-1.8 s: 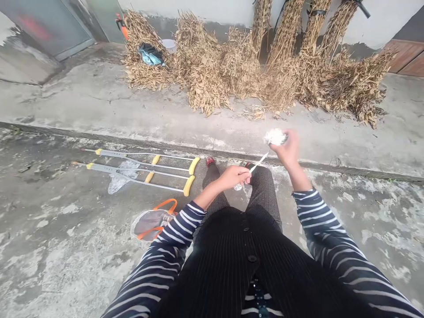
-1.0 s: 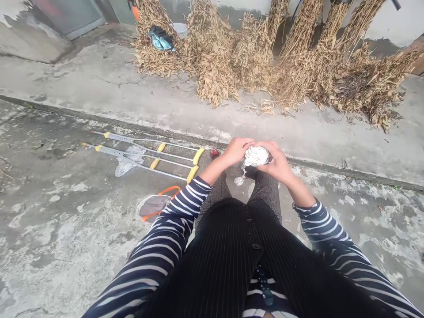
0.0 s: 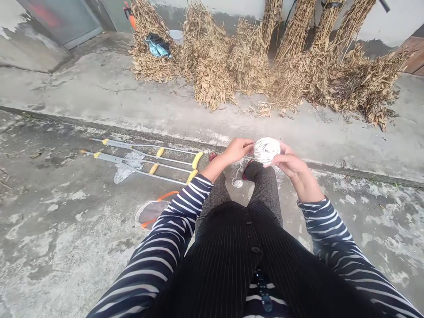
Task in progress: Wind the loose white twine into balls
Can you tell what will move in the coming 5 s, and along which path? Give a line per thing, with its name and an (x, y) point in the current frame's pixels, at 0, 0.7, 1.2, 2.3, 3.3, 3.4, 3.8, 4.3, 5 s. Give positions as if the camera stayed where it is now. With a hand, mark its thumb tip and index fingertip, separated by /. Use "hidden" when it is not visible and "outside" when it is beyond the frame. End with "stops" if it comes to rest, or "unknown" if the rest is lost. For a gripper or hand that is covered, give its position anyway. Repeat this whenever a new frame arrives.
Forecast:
white twine ball: (266, 151) (256, 159) (282, 128) (260, 152) (265, 140) (269, 140) (250, 163) (280, 130) (254, 159)
left hand: (255, 147)/(255, 153) (249, 145)/(248, 151) (256, 166)/(254, 171) (251, 162)/(247, 168) (250, 170)/(245, 179) (249, 173)/(244, 181) (249, 147)/(247, 153) (254, 165)/(250, 174) (253, 145)/(251, 152)
right hand: (270, 160)/(266, 142) (260, 164)/(256, 152) (274, 138)/(282, 121) (259, 158)/(261, 144) (261, 148)/(266, 132) (263, 149)/(268, 134) (250, 174)/(248, 156) (270, 140)/(285, 127) (259, 167)/(255, 147)

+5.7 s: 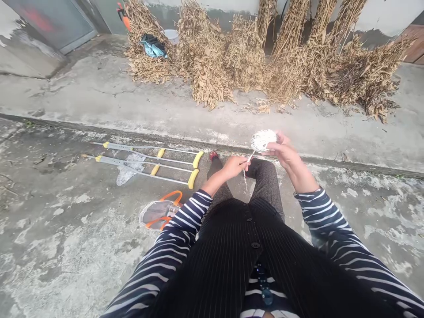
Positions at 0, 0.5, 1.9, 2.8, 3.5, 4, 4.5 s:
white twine ball: (264, 141) (249, 157) (250, 156) (254, 155) (268, 128) (254, 149) hidden
left hand: (248, 164)/(247, 171) (245, 144)/(244, 149) (247, 141)/(246, 145) (248, 144)/(245, 151) (256, 153)/(253, 161) (248, 138)/(249, 143) (252, 154)/(250, 162)
right hand: (264, 145)/(269, 134) (251, 162)/(254, 150) (255, 162)/(251, 148) (259, 159)/(257, 149) (263, 138)/(274, 125) (260, 157)/(257, 144) unknown

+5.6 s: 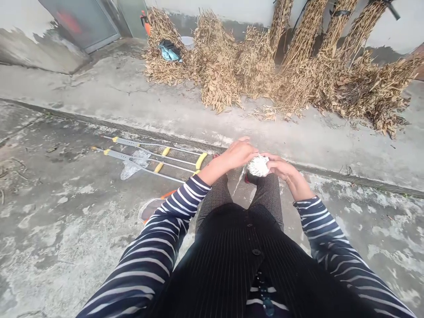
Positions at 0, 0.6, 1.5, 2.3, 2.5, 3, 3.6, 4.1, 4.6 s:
white twine ball: (258, 166) (284, 125) (281, 118) (263, 149) (255, 158) (261, 158) (274, 148) (282, 134) (271, 149)
left hand: (257, 154)/(252, 160) (259, 161)/(258, 168) (256, 137)/(259, 142) (256, 156)/(254, 162) (251, 145)/(251, 150) (255, 157)/(254, 162) (258, 160)/(256, 168) (267, 131)/(265, 138) (263, 160)/(260, 168)
right hand: (264, 169)/(257, 159) (286, 132)/(286, 120) (281, 128)/(284, 116) (265, 154)/(267, 142) (259, 164)/(260, 152) (264, 168)/(264, 147) (269, 155)/(274, 143) (284, 144)/(283, 125) (270, 150)/(277, 144)

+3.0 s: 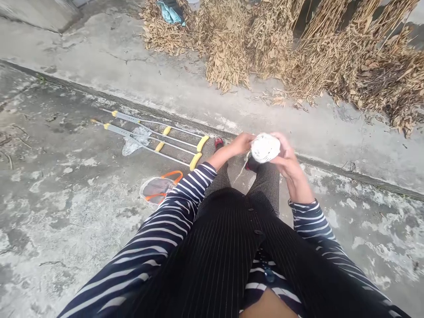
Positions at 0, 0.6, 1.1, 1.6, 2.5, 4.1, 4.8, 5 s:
white twine ball: (265, 148) (279, 137) (291, 123) (276, 138) (284, 132) (269, 147) (304, 105) (277, 128)
left hand: (259, 146)/(257, 151) (262, 149)/(259, 157) (275, 118)/(271, 125) (267, 150)/(263, 157) (267, 133)/(265, 138) (264, 133)/(260, 139) unknown
right hand: (267, 159)/(270, 136) (274, 144)/(280, 132) (293, 135)/(294, 113) (275, 139)/(283, 133) (285, 141)/(288, 123) (273, 151)/(266, 141) (312, 110)/(307, 91) (278, 134)/(286, 117)

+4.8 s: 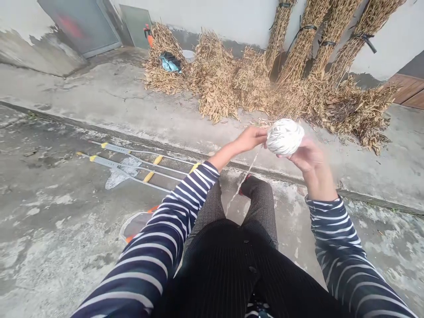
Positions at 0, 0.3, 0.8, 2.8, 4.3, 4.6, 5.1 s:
white twine ball: (285, 138) (266, 155) (274, 154) (259, 178) (275, 164) (253, 184) (257, 183)
right hand: (292, 142)/(286, 127) (267, 160)/(272, 145) (270, 161)/(278, 150) (260, 187)/(259, 172) (268, 171)/(278, 158) (255, 193)/(254, 176) (260, 195)/(260, 172)

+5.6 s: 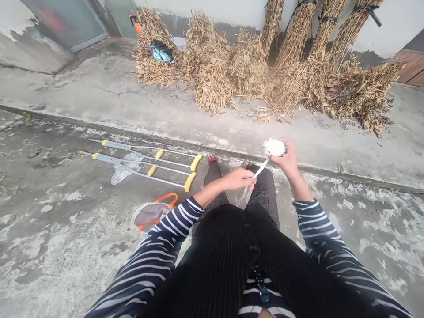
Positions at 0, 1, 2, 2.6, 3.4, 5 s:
white twine ball: (258, 164) (260, 159) hidden (250, 159) (264, 147) hidden
left hand: (253, 181)/(253, 187) (249, 161)/(248, 167) (245, 149)/(243, 154) (243, 164)/(241, 165) (243, 178)/(240, 183) (237, 57)/(244, 70)

